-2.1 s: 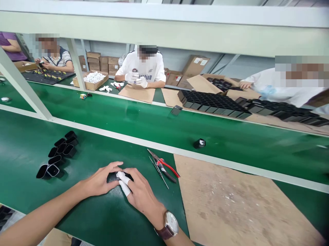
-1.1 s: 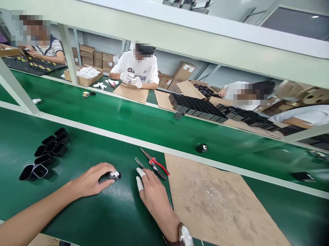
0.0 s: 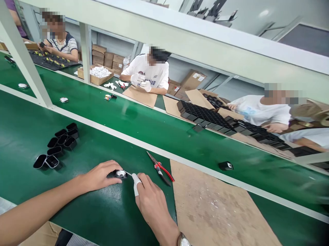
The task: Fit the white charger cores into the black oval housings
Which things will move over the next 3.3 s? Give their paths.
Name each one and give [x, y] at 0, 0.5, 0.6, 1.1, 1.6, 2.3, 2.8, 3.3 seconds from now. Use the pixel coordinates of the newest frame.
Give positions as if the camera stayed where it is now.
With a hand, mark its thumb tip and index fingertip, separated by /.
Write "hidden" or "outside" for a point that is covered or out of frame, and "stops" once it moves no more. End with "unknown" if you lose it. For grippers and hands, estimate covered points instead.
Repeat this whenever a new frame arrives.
black oval housing with white core: [120, 174] [117, 170] [117, 171] [118, 176] [131, 177] [162, 172] [155, 169] [174, 184]
metal tweezers: [131, 175] [127, 175] [127, 175] [135, 171] [158, 180] [158, 180] [142, 169] [150, 166]
left hand: [121, 180]/[123, 173] [121, 180]/[123, 173] [121, 180]/[123, 173] [121, 180]/[123, 173] [120, 180]/[124, 174] [122, 166]/[119, 165] [120, 158]/[115, 158] [125, 167]/[124, 169]
right hand: [144, 187]/[135, 189] [136, 180]/[132, 187] [137, 180]/[132, 186] [142, 175]/[136, 170] [131, 178]/[127, 169] [132, 181]/[133, 166] [146, 175]/[140, 168] [150, 173]/[145, 167]

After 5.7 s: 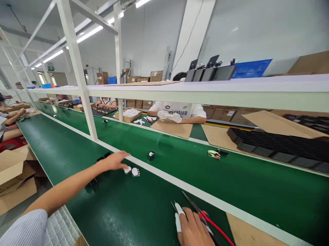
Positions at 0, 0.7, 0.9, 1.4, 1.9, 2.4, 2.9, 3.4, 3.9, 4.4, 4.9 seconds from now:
metal tweezers: [174, 207] [183, 218] stops
white charger core: [135, 172] [135, 172] [135, 171] [154, 206] [161, 204] [155, 197] [153, 197] [154, 199] [152, 200] [153, 200] [159, 203]
black oval housing: hidden [112, 169] [124, 178] [138, 194] [145, 197] [146, 200] [145, 199] [146, 200] [145, 202] [148, 201] [157, 204]
left hand: [128, 167]/[131, 156] [114, 171]/[111, 174] [123, 181]/[120, 185] [140, 199]/[136, 200] [144, 213]/[147, 185] [144, 208]/[151, 187] [143, 208]/[153, 189] [145, 212]/[155, 192] [144, 219]/[155, 197] [145, 214]/[150, 216] [146, 215]/[154, 215]
right hand: [187, 225]/[178, 216] [143, 186]/[140, 178] [134, 176]/[134, 171] [162, 217]/[155, 196] [163, 216]/[160, 198] [160, 217]/[158, 197] [158, 217]/[157, 196] [160, 221]/[154, 198] [152, 221]/[150, 213] [154, 220]/[150, 208] [167, 216]/[161, 201]

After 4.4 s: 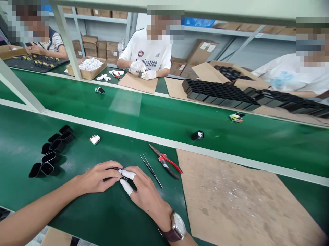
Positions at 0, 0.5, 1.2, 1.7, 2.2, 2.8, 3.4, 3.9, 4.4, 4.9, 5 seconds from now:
metal tweezers: [152, 171] [152, 171] [145, 158] [157, 167] stops
white charger core: [122, 174] [128, 174] [138, 180] [123, 116] [184, 140] stops
white charger core: [95, 139] [95, 139] [95, 139] [95, 139] [95, 139] [101, 145] [123, 167] [124, 168] [123, 165] [128, 171] [125, 173]
black oval housing: [117, 174] [125, 175] [133, 183] [121, 118] [182, 142] stops
black oval housing: [66, 131] [66, 131] [66, 131] [65, 127] [63, 122] [93, 143] [111, 162] [112, 166] [112, 166] [112, 168] [112, 169]
left hand: [117, 178]/[122, 179] [118, 178]/[126, 177] [124, 173]/[123, 172] [103, 113]/[100, 112] [74, 122]/[71, 117] [87, 144]/[95, 136] [118, 167]/[120, 158] [116, 172]/[120, 160] [112, 175]/[118, 153] [115, 181]/[120, 164] [117, 179]/[120, 161]
right hand: [126, 180]/[121, 173] [137, 172]/[131, 162] [157, 168]/[149, 161] [147, 168]/[139, 161] [139, 170]/[131, 163] [102, 146]/[102, 146] [133, 178]/[123, 169] [127, 173]/[124, 154] [128, 170]/[126, 159] [134, 176]/[131, 165] [132, 179]/[130, 166]

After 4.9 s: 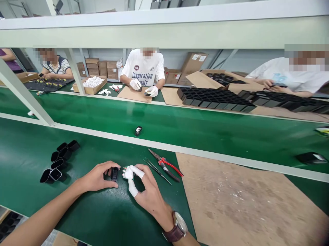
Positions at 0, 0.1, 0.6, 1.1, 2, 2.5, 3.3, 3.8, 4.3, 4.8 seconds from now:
metal tweezers: [158, 172] [158, 172] [158, 172] [158, 172] [147, 160] [132, 176] stops
white charger core: [128, 174] [125, 176] [123, 177] [123, 176] [120, 172] [119, 174] stops
left hand: [117, 185]/[121, 168] [119, 183]/[121, 166] [119, 183]/[123, 167] [120, 183]/[124, 169] [118, 180]/[124, 168] [121, 181]/[121, 174] stops
right hand: [134, 178]/[130, 167] [131, 180]/[128, 167] [130, 182]/[126, 167] [129, 181]/[124, 168] [145, 170]/[143, 160] [138, 181]/[132, 183] [130, 176]/[131, 185] [132, 177]/[127, 180] [132, 174]/[126, 176] [131, 174]/[129, 180]

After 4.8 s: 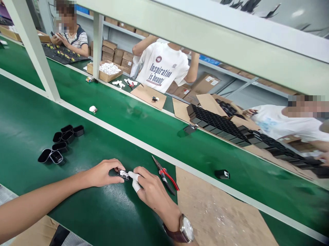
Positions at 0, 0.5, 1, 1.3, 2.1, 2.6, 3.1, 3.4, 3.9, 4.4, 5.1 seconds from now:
metal tweezers: [130, 174] [129, 173] [128, 173] [130, 174] [146, 169] [148, 168] [149, 170] [150, 172] [151, 172] [156, 176] [149, 180]
white charger core: [124, 174] [123, 174] [124, 175] [126, 177] [141, 180] [155, 182] [190, 185] [151, 122] [203, 154] stops
white charger core: [93, 109] [93, 109] [93, 109] [93, 109] [93, 109] [93, 109] [93, 109] [93, 109] [178, 147] [152, 170] [142, 165]
black oval housing: [123, 176] [122, 176] [123, 177] [125, 178] [139, 181] [152, 183] [182, 185] [150, 125] [200, 155] stops
left hand: [123, 181]/[124, 174] [123, 181]/[124, 173] [123, 180]/[125, 173] [123, 180]/[124, 174] [121, 181]/[128, 173] [122, 180]/[131, 181] [131, 156]/[125, 154] [123, 115]/[121, 115] [155, 139]/[155, 133] [132, 171]/[135, 162] [134, 171]/[132, 162]
right hand: [137, 177]/[133, 182] [136, 177]/[130, 178] [137, 179]/[132, 183] [138, 178]/[132, 182] [145, 175]/[143, 167] [153, 181]/[147, 175] [151, 179]/[145, 174] [148, 179]/[145, 173] [149, 178]/[146, 175] [154, 180]/[147, 177] [150, 184]/[145, 181]

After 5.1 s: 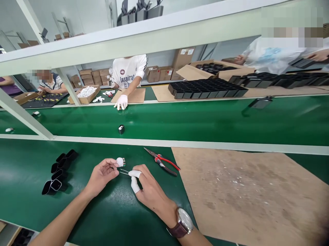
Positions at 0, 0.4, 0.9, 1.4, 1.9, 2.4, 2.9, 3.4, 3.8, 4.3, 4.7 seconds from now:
metal tweezers: [125, 172] [125, 172] [143, 162] [164, 177] [140, 164] [145, 169] stops
white charger core: [120, 162] [121, 161] [122, 162] [128, 177] [128, 177] [128, 177] [128, 178] [127, 181] [127, 181] [128, 174] [125, 178]
black oval housing: [72, 155] [72, 155] [72, 155] [72, 155] [77, 154] [91, 162] [110, 171] [111, 171] [112, 171] [116, 178] [118, 177]
left hand: [119, 171]/[117, 164] [119, 168]/[119, 168] [123, 170]/[126, 159] [110, 166]/[114, 164] [79, 152]/[78, 154] [75, 155]/[78, 148] [120, 182]/[119, 163] [112, 180]/[116, 161] [113, 181]/[115, 160] [117, 191]/[119, 162] [120, 183]/[124, 168]
right hand: [136, 176]/[129, 175] [135, 177]/[129, 177] [152, 169]/[146, 166] [136, 174]/[133, 163] [150, 170]/[140, 165] [142, 165]/[139, 158] [129, 184]/[126, 173] [134, 184]/[121, 171] [133, 184]/[123, 174] [133, 178]/[127, 168] [132, 183]/[123, 173]

